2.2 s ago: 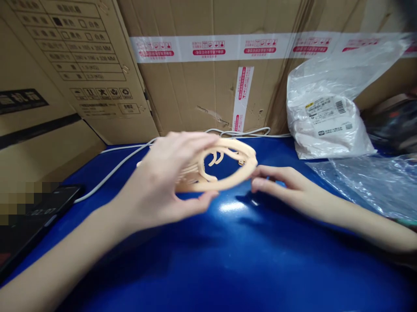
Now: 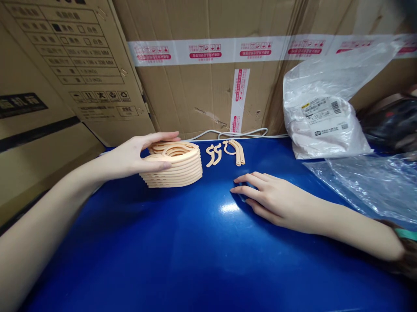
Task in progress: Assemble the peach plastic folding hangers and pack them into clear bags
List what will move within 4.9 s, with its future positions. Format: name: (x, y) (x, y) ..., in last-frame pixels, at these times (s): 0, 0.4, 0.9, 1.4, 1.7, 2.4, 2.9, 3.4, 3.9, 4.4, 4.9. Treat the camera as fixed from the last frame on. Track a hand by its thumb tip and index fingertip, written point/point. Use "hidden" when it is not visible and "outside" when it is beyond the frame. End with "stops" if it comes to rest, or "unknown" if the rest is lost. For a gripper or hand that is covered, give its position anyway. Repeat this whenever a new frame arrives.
left hand: (175, 164)/(181, 135) (174, 164)/(177, 135) (177, 161)/(176, 131) (178, 162)/(178, 134) (178, 162)/(177, 135) (176, 165)/(177, 135) (177, 164)/(176, 135) (177, 164)/(175, 135) (177, 164)/(175, 134) (176, 165)/(175, 134) (186, 159)/(178, 111)

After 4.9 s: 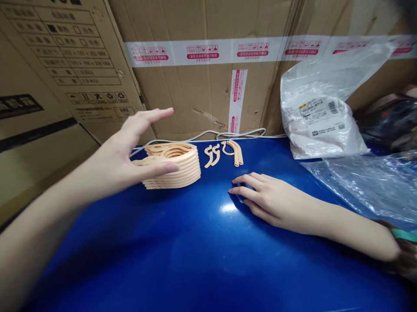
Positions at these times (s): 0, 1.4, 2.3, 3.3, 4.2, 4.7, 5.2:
large peach hanger hook: (227, 149) (221, 152) (230, 186) (247, 162) (236, 168) (255, 158) (250, 161)
curved peach hanger arm: (236, 154) (230, 152) (247, 203) (244, 193) (219, 209) (220, 212) (218, 203)
curved peach hanger arm: (240, 153) (235, 151) (253, 202) (254, 194) (254, 194) (254, 194) (256, 180)
small peach hanger clip: (216, 155) (220, 166) (228, 208) (218, 180) stops
small peach hanger clip: (209, 157) (211, 164) (207, 177) stops
left hand: (182, 160)/(175, 112) (223, 212)/(229, 193) (225, 211)/(222, 190) (255, 269)/(259, 222) (225, 217)/(217, 209) (225, 214)/(218, 209) (213, 206)/(212, 212)
right hand: (247, 203)/(229, 195) (219, 182)/(213, 161) (233, 180)/(229, 180) (238, 177)/(241, 178) (236, 180)/(243, 189) (244, 173)/(258, 176) (244, 177)/(250, 176)

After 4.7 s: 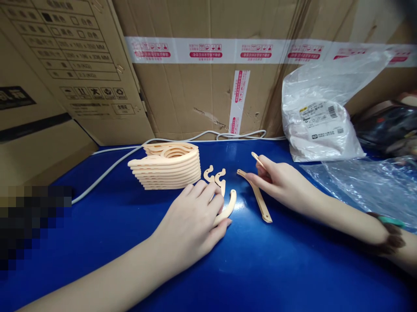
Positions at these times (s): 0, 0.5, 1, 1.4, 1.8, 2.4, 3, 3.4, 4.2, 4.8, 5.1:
large peach hanger hook: (258, 160) (253, 163) (250, 176) (249, 174) (250, 170) (246, 174) stops
curved peach hanger arm: (222, 215) (222, 206) (218, 211) (224, 209) (211, 202) (209, 199) (209, 199) (211, 204) (208, 205) stops
curved peach hanger arm: (258, 195) (260, 183) (249, 180) (242, 178) stops
left hand: (227, 217)/(220, 212) (215, 209)/(215, 215) (223, 212)/(212, 213) (223, 213)/(220, 216) (224, 202)/(217, 209) (221, 202)/(222, 204) (223, 206)/(227, 207) (227, 209)/(229, 211) (225, 210)/(229, 210) (220, 210)/(224, 211) (222, 209)/(224, 209)
right hand: (246, 175)/(261, 178) (246, 180)/(252, 178) (245, 177)/(239, 191) (246, 170)/(243, 187) (242, 179)/(235, 178) (242, 181)/(236, 171) (242, 188)/(238, 177) (244, 188)/(232, 162) stops

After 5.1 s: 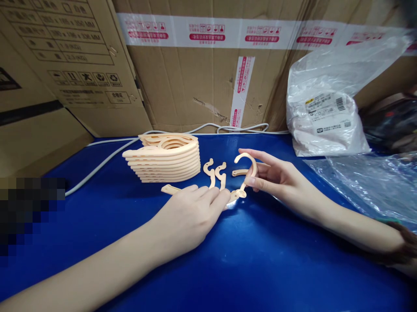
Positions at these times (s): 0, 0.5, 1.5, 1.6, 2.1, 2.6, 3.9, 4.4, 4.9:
large peach hanger hook: (251, 168) (253, 168) (227, 169) (225, 167) (223, 169) (225, 169) (228, 170) stops
curved peach hanger arm: (205, 198) (205, 197) (200, 213) (198, 212) (198, 212) (200, 212) (202, 215) (202, 220) (203, 216)
curved peach hanger arm: (244, 172) (244, 172) (250, 173) (250, 174) (253, 189) (242, 196) (246, 199) (246, 201) (245, 206)
left hand: (222, 203)/(224, 203) (222, 202)/(225, 200) (229, 195)/(222, 201) (226, 192)/(221, 196) (224, 190)/(225, 194) (225, 191)/(227, 193) (231, 191)/(232, 197) (231, 196)/(227, 199) (232, 196)/(224, 200)
right hand: (246, 181)/(237, 153) (247, 180)/(239, 150) (252, 171)/(251, 174) (253, 171)/(250, 175) (249, 180)/(249, 190) (243, 199)/(228, 197) (240, 206)/(251, 208) (241, 208)/(251, 207) (241, 210)/(249, 213)

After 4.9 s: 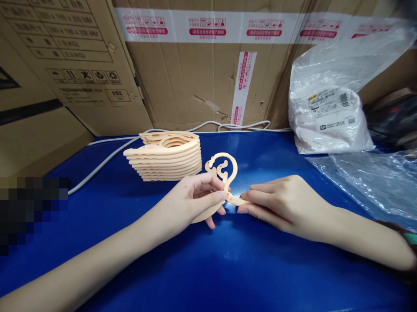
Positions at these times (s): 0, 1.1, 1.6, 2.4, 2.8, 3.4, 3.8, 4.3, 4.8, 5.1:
large peach hanger hook: (231, 170) (236, 176) (240, 174) (238, 171) (246, 158) (249, 165) (250, 169) (249, 170) (258, 160) (255, 168)
curved peach hanger arm: (205, 214) (211, 214) (196, 205) (199, 206) (237, 204) (252, 198) (256, 197) (256, 198) (254, 195) (254, 195)
curved peach hanger arm: (248, 204) (249, 204) (253, 188) (247, 174) (251, 151) (251, 157) (252, 163) (249, 164) (264, 151) (263, 156)
small peach hanger clip: (222, 172) (222, 172) (222, 172) (222, 172) (222, 172) (225, 174) (225, 180) (220, 195) (230, 186) (228, 180)
left hand: (235, 194)/(227, 198) (235, 197)/(233, 207) (230, 203)/(224, 210) (229, 209)/(229, 209) (228, 211)/(230, 202) (229, 206)/(231, 201) (230, 207)/(232, 197) (230, 210)/(226, 190) (214, 196)/(228, 186) (206, 188)/(224, 180)
right hand: (244, 208)/(252, 211) (245, 209)/(251, 214) (246, 201)/(249, 184) (248, 196)/(240, 191) (255, 170)/(257, 172) (265, 167)/(258, 172) (266, 167)/(257, 167) (249, 200)/(250, 191) (245, 200)/(245, 197) (243, 198)/(247, 195)

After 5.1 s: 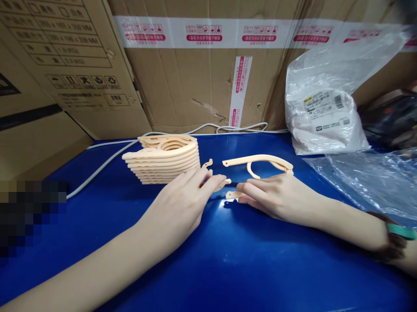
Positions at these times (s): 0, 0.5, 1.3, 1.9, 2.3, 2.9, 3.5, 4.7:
large peach hanger hook: (252, 170) (250, 174) (251, 170) (249, 173) (247, 174) stops
curved peach hanger arm: (251, 197) (248, 198) (247, 195) (246, 199) (245, 201) (245, 202) (243, 201) (243, 206)
curved peach hanger arm: (259, 158) (254, 162) (255, 157) (254, 160) (252, 162) (251, 166) (251, 165) (254, 164)
small peach hanger clip: (225, 183) (220, 195) (221, 192) (219, 199) (220, 200) (219, 201) (219, 201) (215, 206)
left hand: (204, 191)/(222, 182) (225, 202)/(219, 196) (221, 194)/(214, 210) (222, 206)/(211, 206) (222, 205)/(213, 205) (224, 204)/(208, 203) (221, 206)/(210, 201) (221, 206)/(205, 210)
right hand: (241, 199)/(245, 196) (243, 202)/(236, 198) (245, 201)/(232, 192) (244, 204)/(230, 195) (242, 207)/(229, 197) (241, 207)/(228, 198) (241, 207)/(229, 198) (241, 209)/(230, 202)

